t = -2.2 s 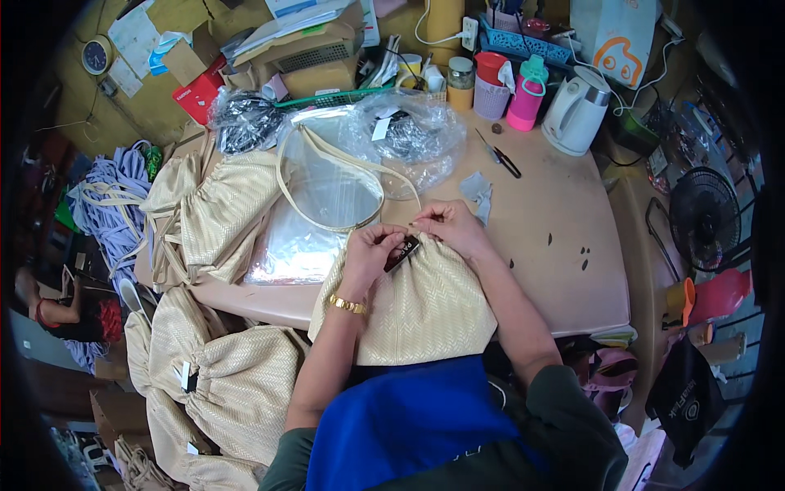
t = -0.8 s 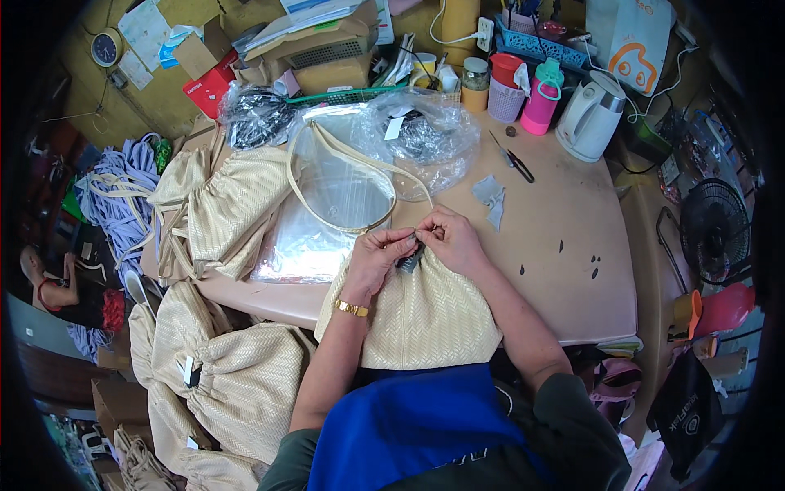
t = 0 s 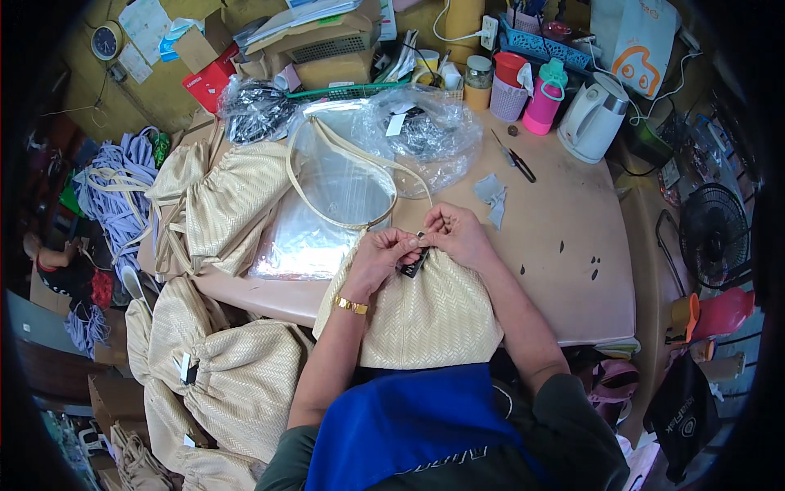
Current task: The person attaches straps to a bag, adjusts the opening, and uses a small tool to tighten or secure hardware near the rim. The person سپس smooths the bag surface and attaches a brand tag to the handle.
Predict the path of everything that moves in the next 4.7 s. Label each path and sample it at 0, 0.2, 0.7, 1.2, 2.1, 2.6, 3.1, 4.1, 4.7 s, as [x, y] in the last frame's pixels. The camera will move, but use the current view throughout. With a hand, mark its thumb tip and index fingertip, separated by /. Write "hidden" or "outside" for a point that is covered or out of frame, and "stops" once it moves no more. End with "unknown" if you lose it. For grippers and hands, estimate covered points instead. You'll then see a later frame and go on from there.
cream woven drawstring bag: [417, 312] [416, 311] [414, 308] [274, 270] [258, 259] [273, 247] [279, 260] [278, 251] [279, 252]
black and white brand tag: [413, 263] [415, 261] [424, 255] [337, 239] [351, 247] stops
left hand: [414, 237]/[416, 241] [413, 235]/[416, 239] [377, 281]/[361, 252] [209, 304]/[182, 233] [360, 292]/[344, 265] [355, 317]/[342, 294] [379, 305]/[372, 289] [361, 283]/[338, 253] [335, 287]/[344, 267]
right hand: [422, 235]/[425, 232] [418, 236]/[419, 231] [337, 154]/[341, 143] outside [535, 237]/[539, 232] [570, 245]/[568, 233] [556, 274]/[563, 258] [440, 290]/[422, 273] [441, 293]/[433, 283]

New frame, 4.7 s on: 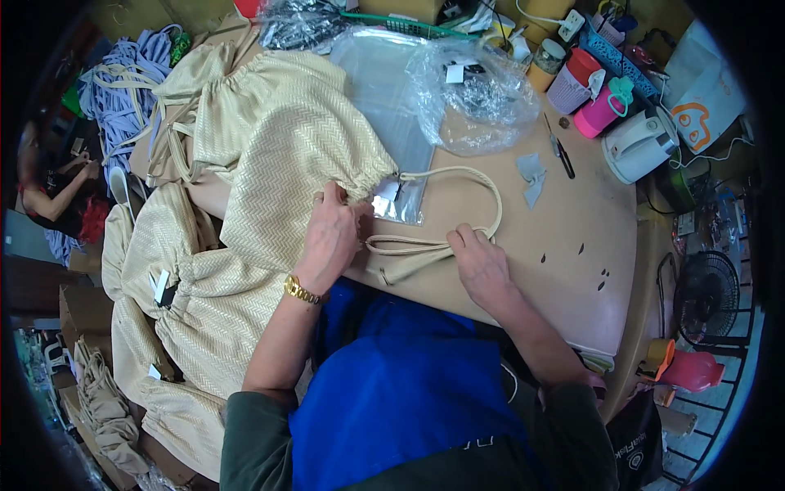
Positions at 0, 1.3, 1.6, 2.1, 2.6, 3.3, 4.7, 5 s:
cream woven drawstring bag: [298, 172] [425, 245] [398, 259] [411, 247] [425, 262] [418, 222] [426, 262] [418, 275]
black and white brand tag: [388, 190] hidden hidden hidden hidden [480, 262] hidden hidden
left hand: [353, 224]/[368, 205] [445, 206]/[443, 188] [407, 207]/[415, 212] [437, 161]/[437, 151] [435, 271]/[447, 227] [346, 243]/[376, 247] [442, 246]/[440, 226] [439, 267]/[446, 244]
right hand: [460, 258]/[454, 246] [433, 229]/[452, 196] [402, 242]/[415, 217] [458, 231]/[449, 199] [444, 227]/[415, 210] [457, 217]/[464, 215] [474, 257]/[482, 254] [470, 266]/[482, 269]

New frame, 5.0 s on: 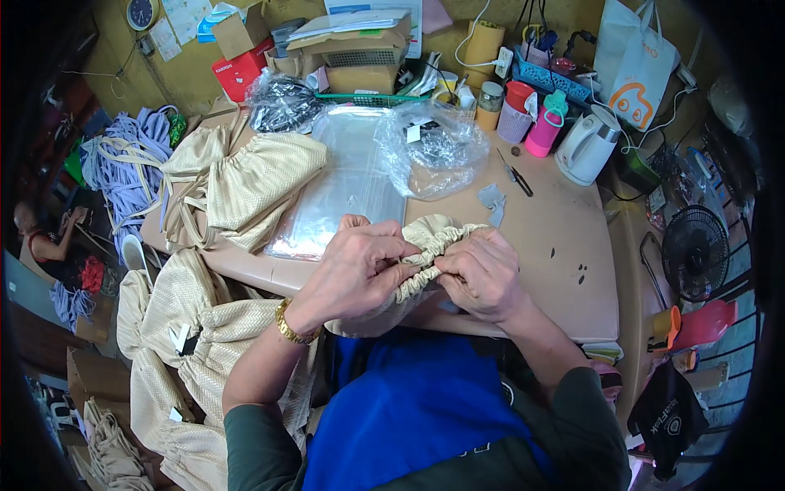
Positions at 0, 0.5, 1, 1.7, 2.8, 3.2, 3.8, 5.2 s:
cream woven drawstring bag: [399, 282] [387, 292] [408, 295] [425, 281] [410, 250] [393, 251] [341, 235] [174, 304]
black and white brand tag: hidden [436, 306] [461, 304] [529, 276] [424, 169] [415, 174] hidden hidden
left hand: [413, 273]/[416, 256] [396, 269]/[399, 258] [423, 254]/[418, 255] [344, 261]/[336, 226] [328, 280]/[339, 262] [367, 309]/[363, 295] [351, 299]/[344, 277] [220, 191]/[218, 191]
right hand: [439, 271]/[445, 267] [423, 272]/[434, 267] [451, 266]/[454, 265] [471, 232]/[492, 195] [493, 262]/[484, 249] [422, 238]/[422, 221] [335, 172]/[335, 158] [522, 191]/[524, 182]

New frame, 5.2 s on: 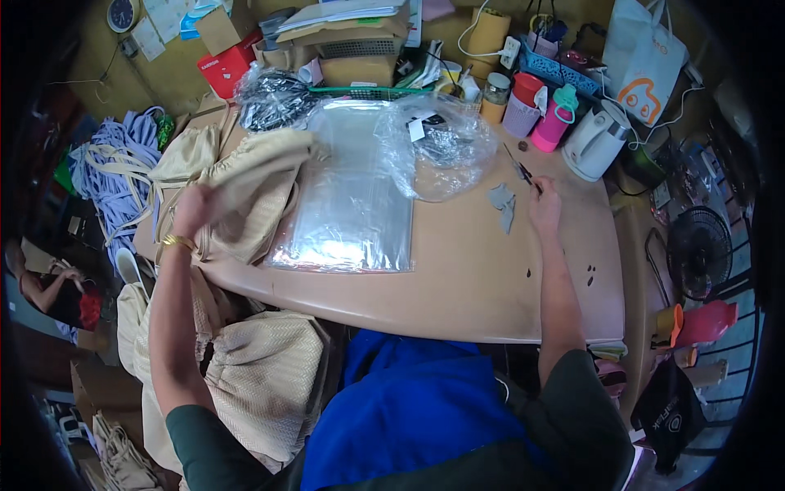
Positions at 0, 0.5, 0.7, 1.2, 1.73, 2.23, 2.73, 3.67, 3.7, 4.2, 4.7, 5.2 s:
cream woven drawstring bag: [251, 178] [254, 125] [431, 275] [443, 274] [427, 277] [447, 267] [462, 264] [455, 261] stops
small thin metal screwdriver: [514, 162] [514, 162] [514, 162] [520, 164] [558, 207] [444, 270] [456, 247] [472, 294] [472, 294] [472, 290] [467, 294] [459, 297]
left hand: [214, 196]/[211, 196] [240, 7]/[271, 32] [338, 198]/[325, 210] [380, 310]/[373, 267] [381, 334]/[357, 285] [401, 278]/[390, 266] [431, 305]/[427, 280] [424, 309]/[428, 282] [425, 309]/[429, 282] [425, 313]/[429, 287] stops
right hand: [533, 190]/[535, 180] [541, 182]/[544, 176] [561, 185]/[561, 180] [523, 175]/[530, 170] [562, 214]/[556, 200] [428, 277]/[436, 257] [444, 253]/[444, 243] [492, 294]/[476, 287] [491, 295]/[474, 289] [488, 295]/[468, 286] [488, 301]/[465, 291] [480, 305]/[457, 294]

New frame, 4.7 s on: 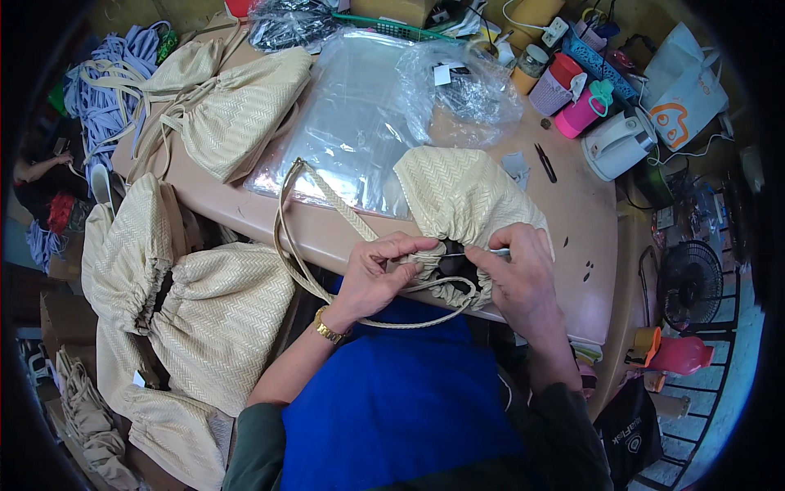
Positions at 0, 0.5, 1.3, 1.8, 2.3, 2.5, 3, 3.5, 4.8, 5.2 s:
cream woven drawstring bag: [466, 216] [468, 216] [466, 218] [466, 219] [458, 223] [455, 228] [448, 228] [445, 229] [441, 230] [438, 230]
small thin metal screwdriver: [478, 253] [465, 255] [464, 251] [467, 249] [486, 244] [483, 243] [465, 243] [466, 253] [453, 233] [453, 238]
left hand: [416, 271]/[430, 244] [418, 269]/[432, 242] [419, 271]/[430, 240] [418, 272]/[431, 235] [412, 246]/[424, 226] [418, 248]/[423, 227] stops
right hand: [493, 268]/[471, 250] [481, 270]/[461, 253] [485, 263]/[460, 251] [472, 256]/[463, 246] [493, 253]/[480, 239] [495, 257]/[477, 241] [482, 260]/[465, 238] [484, 252]/[462, 243] [481, 243]/[451, 231] [476, 252]/[448, 232]

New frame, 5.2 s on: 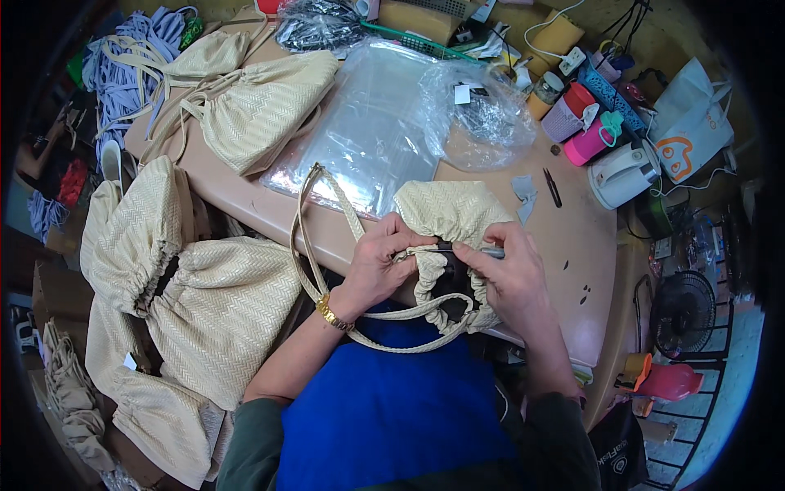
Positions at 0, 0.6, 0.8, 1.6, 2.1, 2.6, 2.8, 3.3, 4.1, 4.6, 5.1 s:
small thin metal screwdriver: [464, 250] [458, 246] [477, 260] [448, 246] [451, 243] [452, 244] [450, 244] [454, 245] [477, 270] [464, 246] [473, 246]
right hand: [484, 266]/[460, 244] [473, 251]/[458, 243] [480, 262]/[467, 254] [473, 258]/[458, 243] [465, 243]/[454, 239] [482, 244]/[460, 240] [477, 250]/[456, 241] [470, 252]/[455, 238] [483, 255]/[475, 258] [491, 255]/[479, 246] [493, 265]/[474, 250]

